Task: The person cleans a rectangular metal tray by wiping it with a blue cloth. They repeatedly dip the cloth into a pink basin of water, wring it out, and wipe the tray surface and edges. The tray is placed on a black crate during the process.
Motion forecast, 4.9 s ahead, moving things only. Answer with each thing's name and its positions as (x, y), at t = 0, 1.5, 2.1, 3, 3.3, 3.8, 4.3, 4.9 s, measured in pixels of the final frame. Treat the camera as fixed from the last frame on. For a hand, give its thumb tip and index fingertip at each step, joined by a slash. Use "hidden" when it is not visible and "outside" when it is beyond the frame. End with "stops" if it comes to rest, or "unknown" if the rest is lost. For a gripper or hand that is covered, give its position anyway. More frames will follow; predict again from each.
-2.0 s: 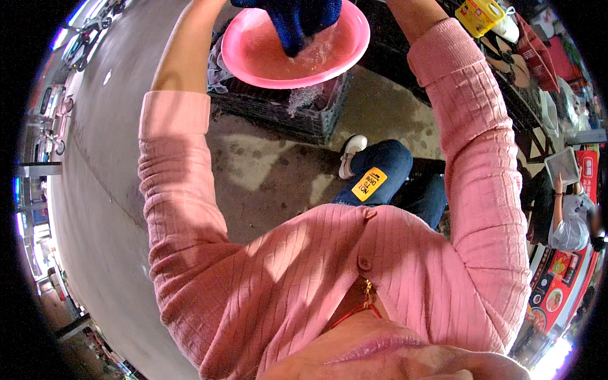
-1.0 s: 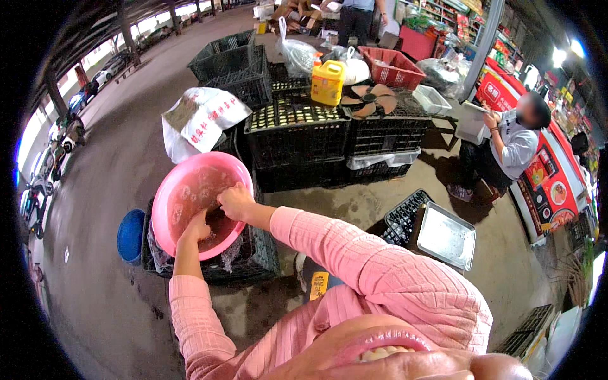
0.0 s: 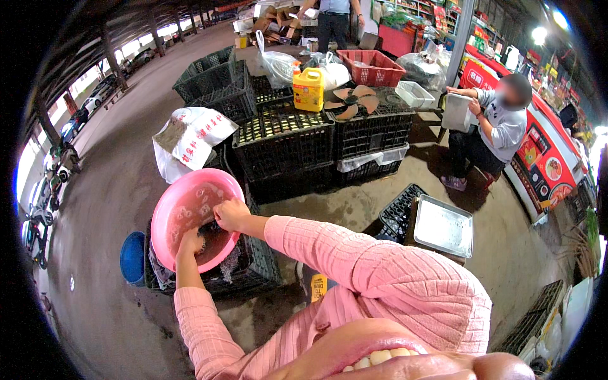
dark blue cloth: (210, 231) (204, 232) (206, 233) (204, 229) (212, 237) (197, 231) (206, 236) (198, 222)
left hand: (200, 238)/(198, 229) (192, 230)/(190, 223) (194, 232)/(191, 227) (189, 223)/(184, 217) (201, 248)/(205, 245) (177, 219)/(175, 213) (195, 233)/(192, 225) (179, 216)/(174, 212)
right hand: (220, 217)/(222, 217) (216, 219)/(222, 215) (218, 222)/(224, 217) (220, 211)/(219, 207) (230, 233)/(229, 229) (218, 221)/(217, 214) (226, 230)/(225, 226) (202, 205)/(207, 198)

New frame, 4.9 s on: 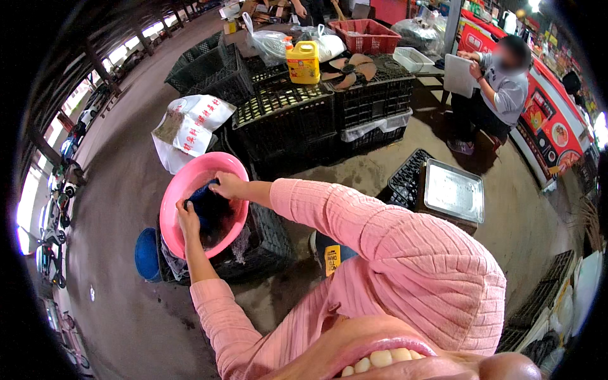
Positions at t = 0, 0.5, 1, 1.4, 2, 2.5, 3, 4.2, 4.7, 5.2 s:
dark blue cloth: (208, 206) (215, 203) (218, 221) (190, 218) (193, 210) (187, 191) (201, 203) (215, 202) (194, 192) (212, 198)
left hand: (189, 203)/(183, 200) (214, 205)/(209, 193) (215, 240)/(215, 229) (169, 217)/(168, 211) (182, 215)/(173, 202) (196, 208)/(208, 199) (188, 203)/(196, 192) (220, 197)/(217, 196) (182, 197)/(203, 183) (223, 197)/(221, 192)
right hand: (210, 188)/(214, 181) (219, 213)/(216, 188) (228, 217)/(219, 217) (201, 202)/(188, 198) (164, 203)/(162, 190) (160, 151)/(156, 150) (217, 212)/(199, 209) (197, 191)/(201, 183) (183, 152)/(167, 171) (189, 188)/(187, 190)

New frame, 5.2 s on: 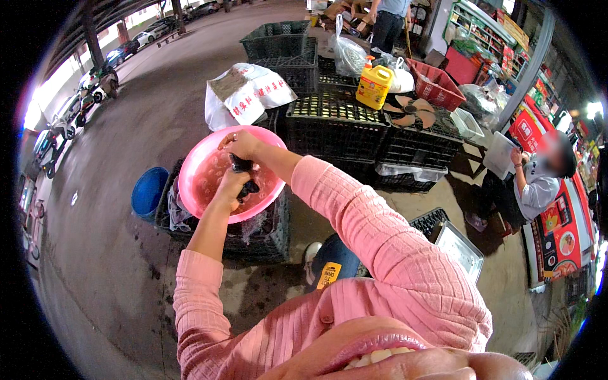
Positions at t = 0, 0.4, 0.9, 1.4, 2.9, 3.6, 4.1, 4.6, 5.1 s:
dark blue cloth: (243, 169) (244, 165) (246, 152) (259, 153) (353, 155) (409, 250) (419, 277) (412, 307) (415, 297)
left hand: (255, 173)/(254, 168) (253, 167)/(254, 169) (232, 152)/(266, 148) (271, 160)/(272, 163) (340, 144)/(354, 146) (415, 237)/(419, 232) (425, 240)/(430, 232) (432, 308)/(436, 309) (423, 259)/(423, 248)
right hand: (225, 149)/(221, 150) (229, 142)/(230, 146) (252, 110)/(223, 115) (238, 122)/(229, 122) (383, 147)/(375, 142) (408, 260)/(405, 255) (435, 279)/(424, 278) (410, 296)/(411, 288) (420, 292)/(416, 286)

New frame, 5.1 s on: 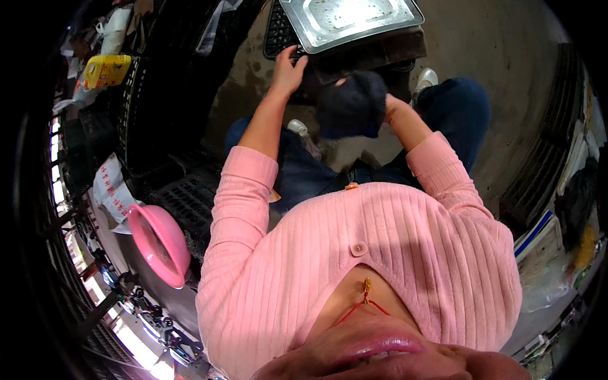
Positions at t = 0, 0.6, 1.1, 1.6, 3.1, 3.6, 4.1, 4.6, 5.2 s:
dark blue cloth: (351, 104) (384, 3) (334, 15) (351, 6) (370, 22) (371, 31) stops
left hand: (311, 57)/(299, 47) (313, 33)/(297, 24) (318, 62)/(317, 53) (319, 61)/(319, 43) (323, 61)/(325, 41) (325, 56)/(324, 42) (333, 64)/(329, 41) stops
right hand: (347, 95)/(337, 93) outside (325, 12)/outside outside outside (387, 16)/(402, 10) (388, 20)/(401, 8) (388, 21)/(401, 9) (381, 20)/(392, 6)

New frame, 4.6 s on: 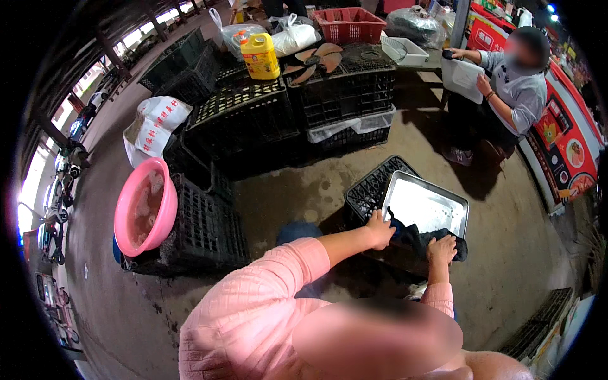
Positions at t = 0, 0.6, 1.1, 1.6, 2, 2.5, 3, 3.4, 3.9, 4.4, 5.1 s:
dark blue cloth: (422, 239) (420, 236) (417, 232) (406, 209) (398, 200) (397, 208) (391, 199) (395, 198) (394, 218) (399, 204) (432, 233)
left hand: (385, 245)/(391, 227) (382, 244)/(390, 226) (378, 247)/(388, 227) (376, 245)/(381, 233) (379, 240)/(382, 233) (376, 244)/(383, 233) (379, 245)/(385, 233) (376, 248)/(385, 234) (376, 250)/(380, 236) (371, 251)/(381, 231) (377, 243)/(390, 227)
right hand: (433, 239)/(449, 236) (430, 235)/(444, 230) (421, 232)/(430, 219) (400, 213)/(402, 199) (393, 191)/(395, 178) (396, 215)/(387, 201) (392, 200)/(383, 188) (392, 195)/(386, 178) (403, 216)/(399, 204) (398, 183)/(404, 170) (445, 221)/(458, 214)

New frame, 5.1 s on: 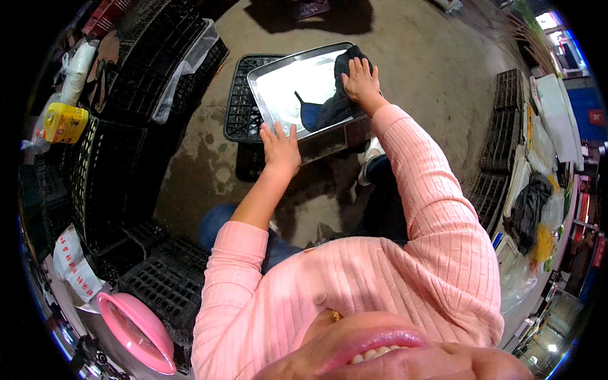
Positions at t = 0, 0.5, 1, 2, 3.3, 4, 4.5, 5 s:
dark blue cloth: (339, 95) (338, 112) (299, 122) (281, 185) (364, 135) (295, 164) (347, 143) (300, 171)
left hand: (294, 150)/(292, 125) (290, 145)/(290, 120) (278, 146)/(267, 105) (283, 199)/(274, 190) (304, 121)/(297, 95) (300, 122)/(298, 89) stops
right hand: (344, 75)/(353, 60) (349, 109)/(363, 98) (283, 149)/(283, 129) (298, 162)/(289, 157) (364, 116)/(371, 107) (290, 150)/(287, 136) (341, 130)/(348, 117) (292, 162)/(289, 146)

